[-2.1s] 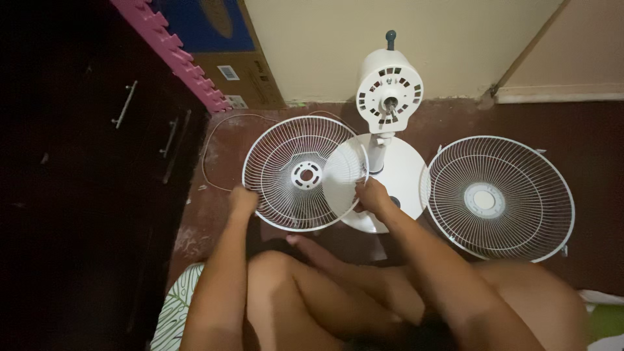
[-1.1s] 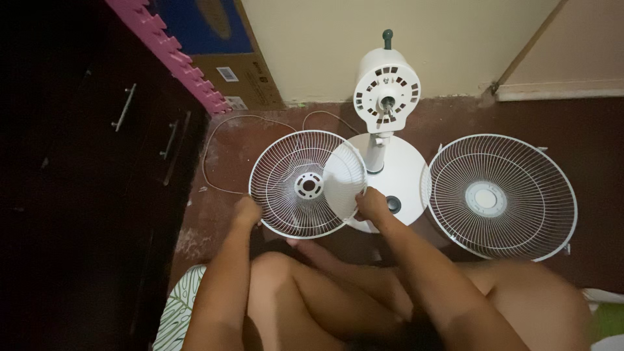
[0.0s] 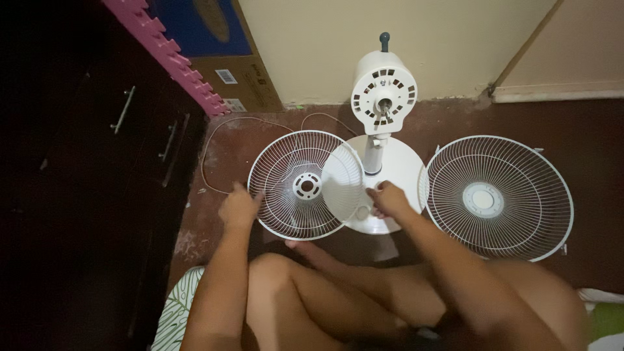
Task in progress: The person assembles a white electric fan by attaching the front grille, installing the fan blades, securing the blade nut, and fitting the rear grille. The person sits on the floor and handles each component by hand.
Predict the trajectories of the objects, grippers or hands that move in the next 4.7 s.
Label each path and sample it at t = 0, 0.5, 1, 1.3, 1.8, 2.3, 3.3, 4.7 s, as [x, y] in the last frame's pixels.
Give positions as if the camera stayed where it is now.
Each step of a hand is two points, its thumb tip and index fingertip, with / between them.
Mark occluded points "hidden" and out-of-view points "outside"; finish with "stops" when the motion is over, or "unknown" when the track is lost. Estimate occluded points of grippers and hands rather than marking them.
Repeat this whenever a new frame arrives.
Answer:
white wire rear grille with open hub: [306, 185] [306, 185] [306, 185] [306, 185] [306, 185] [306, 185] [298, 170] [389, 99]
left hand: [262, 194]/[237, 191] [282, 177]/[284, 168] [285, 215]/[289, 191] [285, 214]/[287, 189] [260, 169]/[251, 157] [256, 176]/[235, 171] [245, 195]/[243, 195] [277, 153]/[275, 138]
right hand: [367, 190]/[376, 190] [432, 167]/[430, 164] [538, 206]/[500, 182] [532, 203]/[499, 182] [402, 174]/[403, 171] [367, 183]/[373, 190] [352, 183]/[355, 182] [485, 178]/[498, 166]

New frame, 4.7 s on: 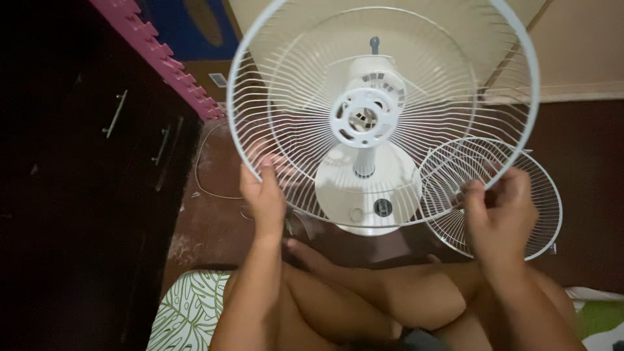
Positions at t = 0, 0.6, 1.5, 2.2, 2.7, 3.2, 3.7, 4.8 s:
white wire rear grille with open hub: [375, 105] [388, 107] [384, 98] [382, 100] stops
white plastic ring nut: [356, 214] [356, 214] [356, 214] [356, 214] [356, 214] [356, 214] hidden [382, 130]
left hand: [268, 158]/[265, 143] [287, 148]/[290, 136] [292, 136]/[292, 124] [296, 131]/[296, 123] [299, 135]/[300, 130] stops
right hand: [473, 180]/[486, 168] [466, 171]/[476, 163] [458, 155]/[463, 148] [450, 154]/[459, 149] [453, 151]/[462, 141] [404, 190]/[404, 181] [352, 220]/[346, 207] [375, 145]/[391, 118]

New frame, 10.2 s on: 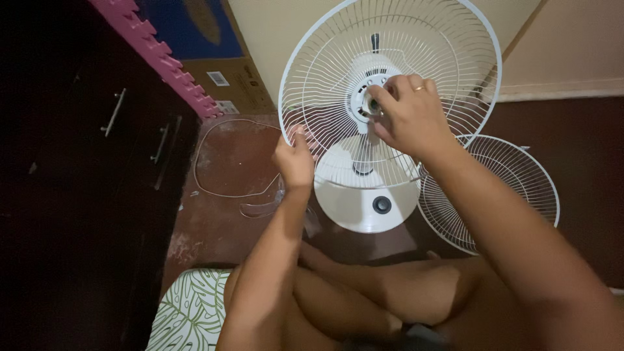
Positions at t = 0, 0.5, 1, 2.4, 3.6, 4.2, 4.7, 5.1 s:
right hand: [373, 123]/[378, 94] [364, 119]/[396, 100] [366, 119]/[392, 99] [371, 124]/[378, 96] [365, 122]/[388, 88] [357, 111]/[391, 104] [376, 119]/[372, 93] [359, 112]/[393, 103]

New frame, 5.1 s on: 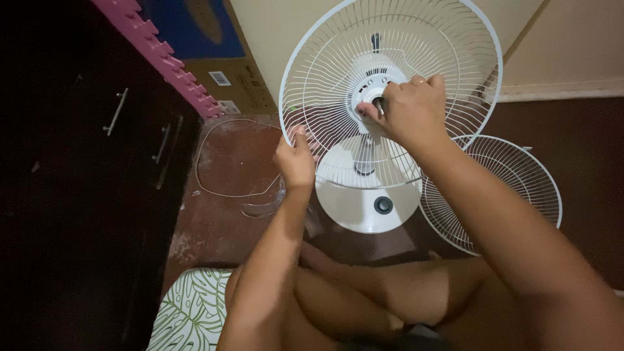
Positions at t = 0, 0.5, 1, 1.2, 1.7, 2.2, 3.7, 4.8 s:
right hand: [360, 111]/[394, 103] [370, 120]/[386, 96] [375, 126]/[372, 88] [376, 123]/[379, 95] [365, 123]/[385, 88] [361, 109]/[392, 99] [366, 122]/[388, 100] [363, 116]/[392, 99]

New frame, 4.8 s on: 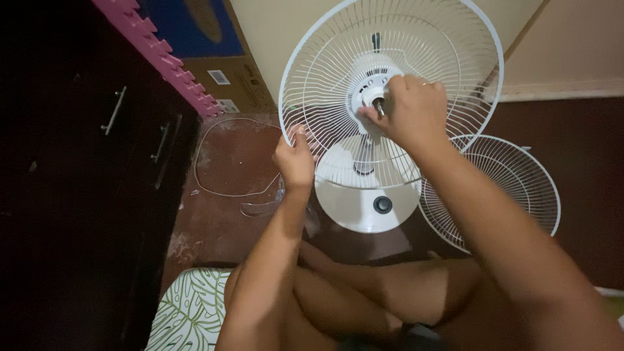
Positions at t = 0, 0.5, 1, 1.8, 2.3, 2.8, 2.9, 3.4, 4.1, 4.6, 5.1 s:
left hand: [301, 129]/[303, 126] [302, 128]/[304, 127] [301, 128]/[302, 126] [300, 129]/[302, 127] [301, 128]/[302, 126] [301, 130]/[302, 127] [300, 129]/[301, 126] [265, 143]/[280, 144] [295, 200]/[288, 185] [292, 190]/[290, 189] [290, 184]/[283, 181]
right hand: [363, 115]/[392, 97] [375, 115]/[382, 97] [368, 121]/[380, 88] [361, 110]/[388, 103] [391, 123]/[412, 105] [459, 133]/[467, 130] [456, 135]/[457, 136] [464, 135]/[462, 140] stops

